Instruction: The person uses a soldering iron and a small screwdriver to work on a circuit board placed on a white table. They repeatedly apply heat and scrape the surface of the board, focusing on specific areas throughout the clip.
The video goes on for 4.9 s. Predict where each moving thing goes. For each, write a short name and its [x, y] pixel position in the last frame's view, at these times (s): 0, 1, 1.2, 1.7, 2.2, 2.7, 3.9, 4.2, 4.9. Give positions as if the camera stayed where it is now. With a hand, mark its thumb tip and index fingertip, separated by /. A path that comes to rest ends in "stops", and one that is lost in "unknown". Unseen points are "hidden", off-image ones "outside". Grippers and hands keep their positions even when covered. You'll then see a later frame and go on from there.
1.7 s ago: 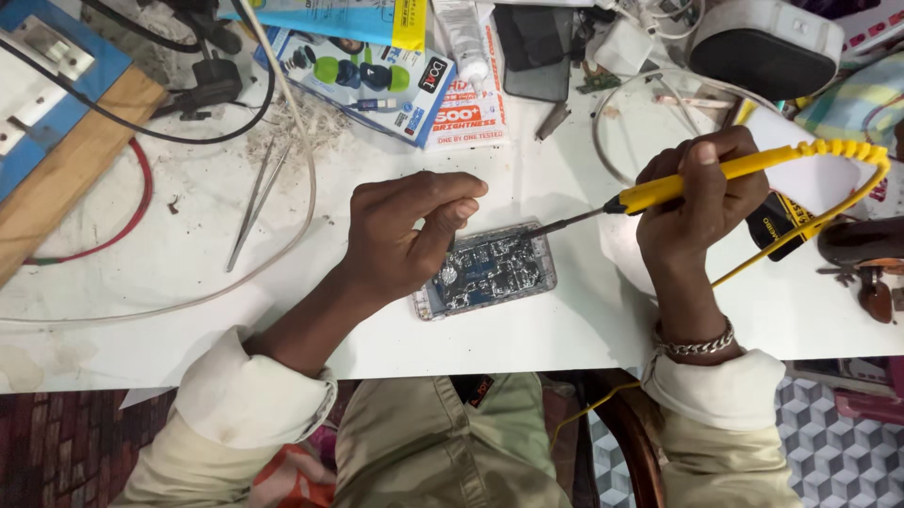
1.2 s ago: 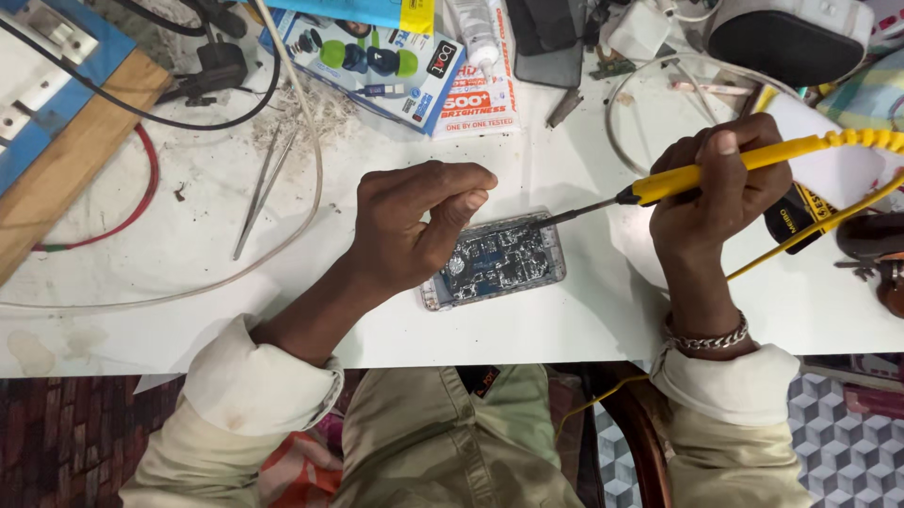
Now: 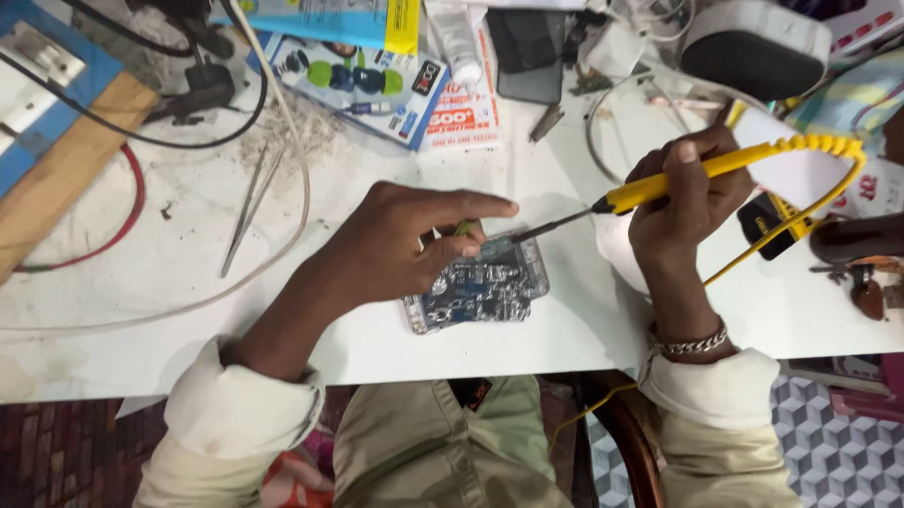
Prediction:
small green and black screwdriver: [462, 231] [454, 216] [451, 215] [455, 211] [453, 206] hidden hidden hidden hidden
circuit board in phone frame: [477, 289] [475, 279] [475, 279] [475, 279] [475, 279] [472, 279] [470, 274] stops
left hand: [479, 244]/[512, 202] [470, 232]/[492, 184] [466, 226]/[491, 181] [471, 222]/[491, 181] [470, 221]/[490, 179] [476, 236]/[509, 209] [477, 236]/[506, 203] [476, 235]/[505, 201] [471, 226]/[500, 193]

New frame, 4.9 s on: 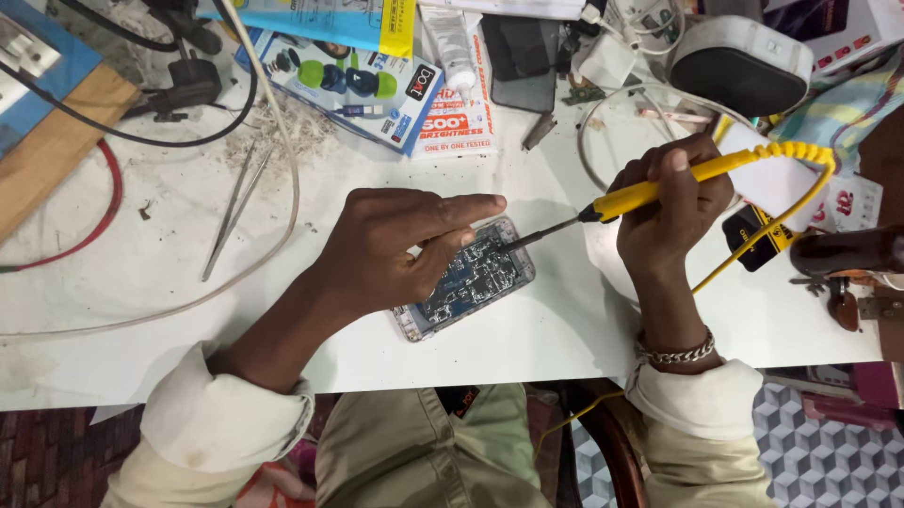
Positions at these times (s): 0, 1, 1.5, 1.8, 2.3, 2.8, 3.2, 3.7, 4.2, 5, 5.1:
yellow soldering iron: [636, 196] [631, 192] [629, 186] [626, 184] [626, 180] [641, 188] [639, 193] [644, 194] [654, 211] [679, 224] [677, 217]
small green and black screwdriver: hidden hidden hidden hidden [443, 221] [441, 217] [439, 219] [437, 223] [435, 223] [428, 216] [429, 208]
left hand: [468, 232]/[500, 200] [469, 225]/[492, 195] [465, 221]/[489, 192] [462, 223]/[491, 195] [468, 221]/[471, 188] [469, 218]/[470, 178] [470, 221]/[474, 181] [468, 221]/[475, 185] [467, 221]/[473, 188] [448, 201]/[450, 161] [451, 207]/[456, 170]
right hand: [679, 150]/[669, 178] [672, 150]/[663, 175] [661, 142]/[656, 158] [654, 139]/[647, 151] [660, 135]/[653, 153] [688, 142]/[673, 171] [684, 146]/[670, 177] [695, 152]/[676, 181] [702, 168]/[685, 194] [751, 184]/[727, 207] [759, 180]/[724, 202]

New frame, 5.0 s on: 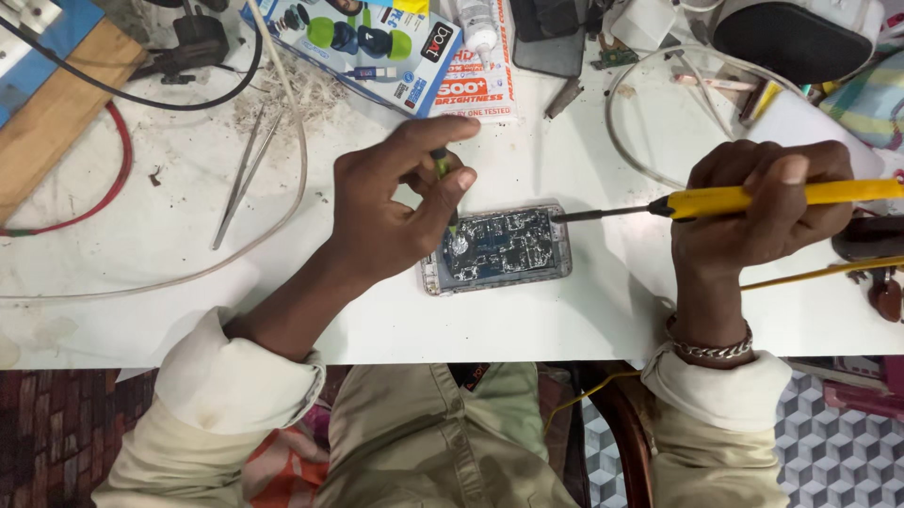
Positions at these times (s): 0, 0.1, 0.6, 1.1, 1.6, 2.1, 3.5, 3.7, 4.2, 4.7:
yellow soldering iron: [713, 202] [712, 194] [688, 198] [689, 198] [694, 191] [688, 195] [681, 185] [678, 187] [678, 180] [682, 178]
small green and black screwdriver: [446, 186] [447, 178] [448, 179] [448, 176] [447, 177] [464, 188] [466, 189] [466, 196] hidden hidden
left hand: [468, 172]/[471, 128] [471, 178]/[478, 137] [474, 178]/[484, 138] [474, 179]/[484, 138] [473, 175]/[480, 140] [490, 194]/[497, 154] [494, 197]/[500, 167] [496, 202]/[498, 174] stops
right hand: [799, 158]/[769, 184] [809, 154]/[765, 179] [771, 160]/[741, 178] [770, 159]/[741, 180] [785, 153]/[742, 177] [775, 157]/[739, 174] [762, 149]/[729, 166] [754, 148]/[728, 166] [761, 134]/[723, 163] [790, 142]/[728, 157]

